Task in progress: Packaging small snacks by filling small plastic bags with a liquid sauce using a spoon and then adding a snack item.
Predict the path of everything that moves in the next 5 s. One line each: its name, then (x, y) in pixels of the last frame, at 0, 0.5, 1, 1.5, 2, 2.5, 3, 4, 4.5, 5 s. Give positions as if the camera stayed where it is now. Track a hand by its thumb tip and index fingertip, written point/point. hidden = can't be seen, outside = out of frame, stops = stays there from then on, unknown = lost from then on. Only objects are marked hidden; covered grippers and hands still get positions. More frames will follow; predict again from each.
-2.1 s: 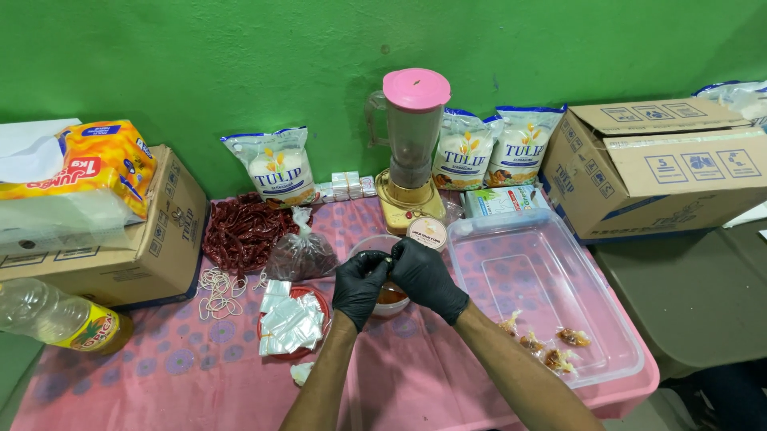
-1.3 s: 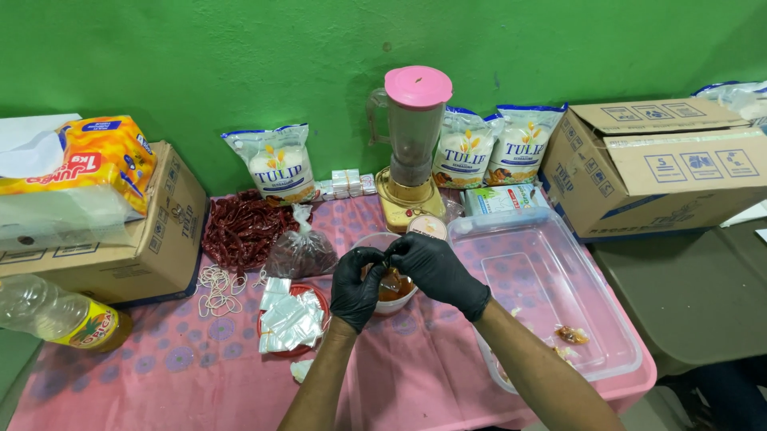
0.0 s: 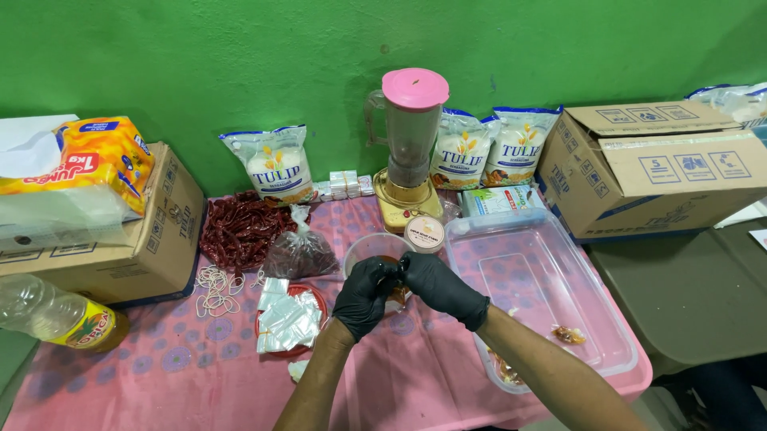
small plastic bag of sauce: (398, 293) (397, 293) (401, 301) (403, 303) (403, 291) (401, 287) (398, 283) (400, 281) (397, 280) (395, 260)
left hand: (395, 275)/(402, 270) (391, 279)/(396, 272) (401, 279)/(405, 273) (401, 284)/(406, 277) (402, 279)/(396, 262) (401, 275)/(392, 266) (408, 272)/(401, 266) (404, 281)/(392, 272) (402, 278)/(391, 268) (394, 260)/(387, 248)
right hand: (401, 282)/(403, 283) (399, 270)/(401, 272) (407, 284)/(408, 284) (402, 282)/(404, 281) (406, 262)/(406, 262) (399, 276)/(400, 264) (397, 268)/(409, 265) (397, 277)/(405, 269) (407, 266)/(412, 249) (391, 235)/(393, 233)

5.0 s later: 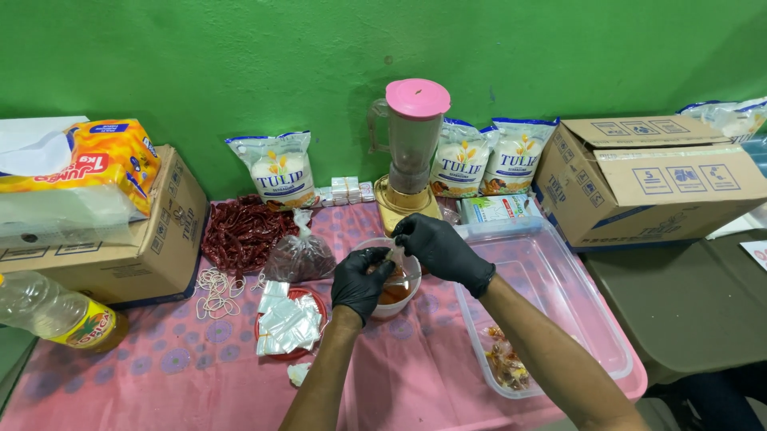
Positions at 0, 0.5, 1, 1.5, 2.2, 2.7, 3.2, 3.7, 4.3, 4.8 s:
small plastic bag of sauce: (395, 263) (393, 273) (392, 274) (394, 272) (399, 274) (397, 278) (394, 266) (387, 264) (375, 259) (380, 258)
left hand: (394, 264)/(388, 252) (389, 257)/(388, 247) (388, 265)/(397, 260) (383, 259)/(389, 269) (391, 268)/(393, 265) (393, 271)/(391, 270) (396, 263)/(396, 260) (378, 250)/(376, 252) (366, 255)/(359, 257) (376, 251)/(370, 254)
right hand: (392, 239)/(394, 236) (384, 247)/(387, 244) (389, 254)/(379, 252) (400, 246)/(398, 237) (406, 259)/(402, 257) (398, 260)/(395, 262) (398, 242)/(393, 242) (372, 269)/(370, 267) (364, 267)/(365, 275) (374, 272)/(376, 268)

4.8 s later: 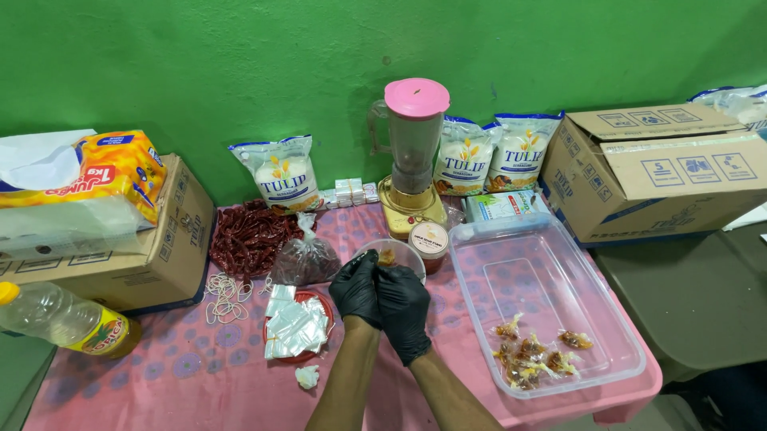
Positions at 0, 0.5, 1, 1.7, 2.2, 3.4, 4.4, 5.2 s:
small plastic bag of sauce: (385, 257) (382, 280) (383, 287) (386, 288) (395, 286) (399, 284) (395, 284) (391, 274)
left hand: (381, 251)/(375, 253) (385, 259)/(378, 259) (384, 262)/(381, 264) (383, 261)/(378, 259) (391, 276)/(388, 268) (399, 271)/(398, 266) (398, 269)/(395, 266) (388, 263)/(386, 256)
right hand: (379, 272)/(381, 268) (383, 264)/(387, 263) (381, 281)/(383, 274) (389, 265)/(391, 262) (398, 271)/(398, 274) (402, 265)/(400, 262) (402, 263)/(402, 261) (384, 261)/(394, 263)

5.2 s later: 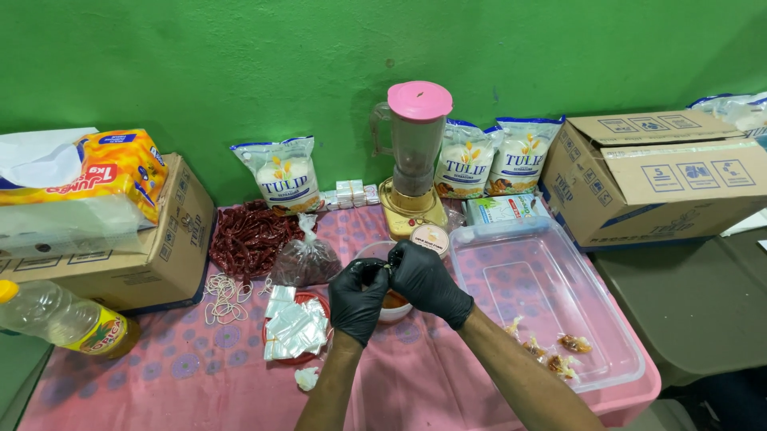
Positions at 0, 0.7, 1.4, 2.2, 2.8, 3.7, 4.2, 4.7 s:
small plastic bag of sauce: (389, 278) (393, 285) (389, 288) (394, 295) (392, 293) (392, 291) (396, 290) (403, 290)
left hand: (386, 267)/(384, 260) (390, 268)/(380, 258) (382, 271)/(381, 265) (394, 283)/(394, 278) (391, 280)/(393, 278) (385, 279)/(388, 276) (398, 281)/(399, 272) (396, 278)/(396, 262)
right hand: (382, 265)/(393, 267) (390, 267)/(393, 262) (387, 270)/(398, 272) (401, 274)/(404, 277) (396, 277)/(401, 275) (390, 275)/(390, 268) (389, 277)/(402, 269) (391, 271)/(403, 274)

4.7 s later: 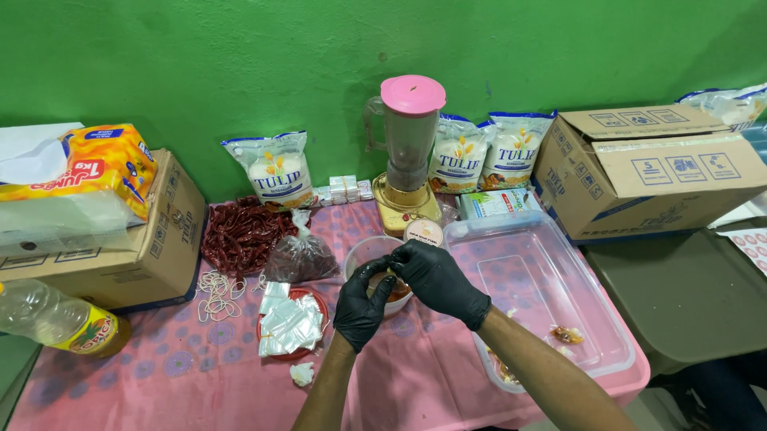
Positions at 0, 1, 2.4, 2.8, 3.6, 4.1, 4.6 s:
small plastic bag of sauce: (397, 284) (529, 317) (537, 337) stops
crumpled white tissue: (302, 374) (302, 374) (138, 430) outside (381, 345) (382, 346) hidden
left hand: (390, 273)/(390, 256) (290, 365)/(274, 346) (153, 419)/(157, 417) outside/(72, 430) (372, 369)/(372, 338) (380, 354)/(379, 320) (382, 347)/(394, 332)
right hand: (386, 265)/(397, 268) (546, 309)/(543, 302) (397, 379)/(380, 365) (393, 375)/(376, 359) (389, 341)/(381, 329) (375, 344)/(377, 321) (391, 345)/(401, 361)

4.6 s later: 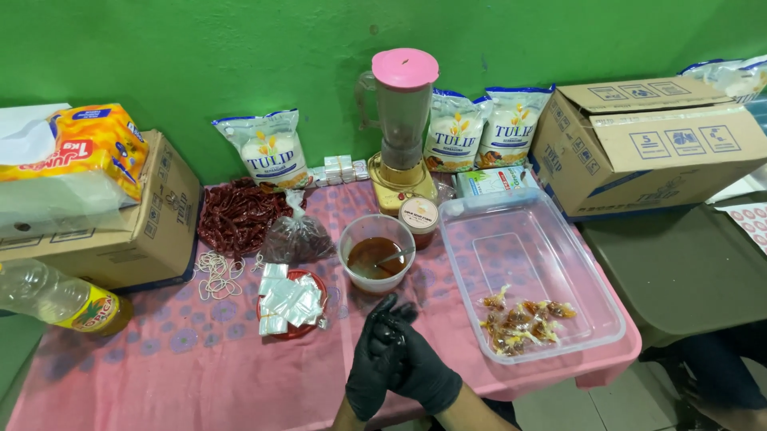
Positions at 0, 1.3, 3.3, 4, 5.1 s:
left hand: (378, 321)/(390, 307) (376, 324)/(366, 309) (394, 371)/(394, 366) (389, 370)/(390, 365) (418, 391)/(412, 389)
right hand: (387, 319)/(396, 333) (373, 355)/(372, 324) (387, 311)/(360, 300) (354, 334)/(370, 297) (359, 327)/(348, 308)

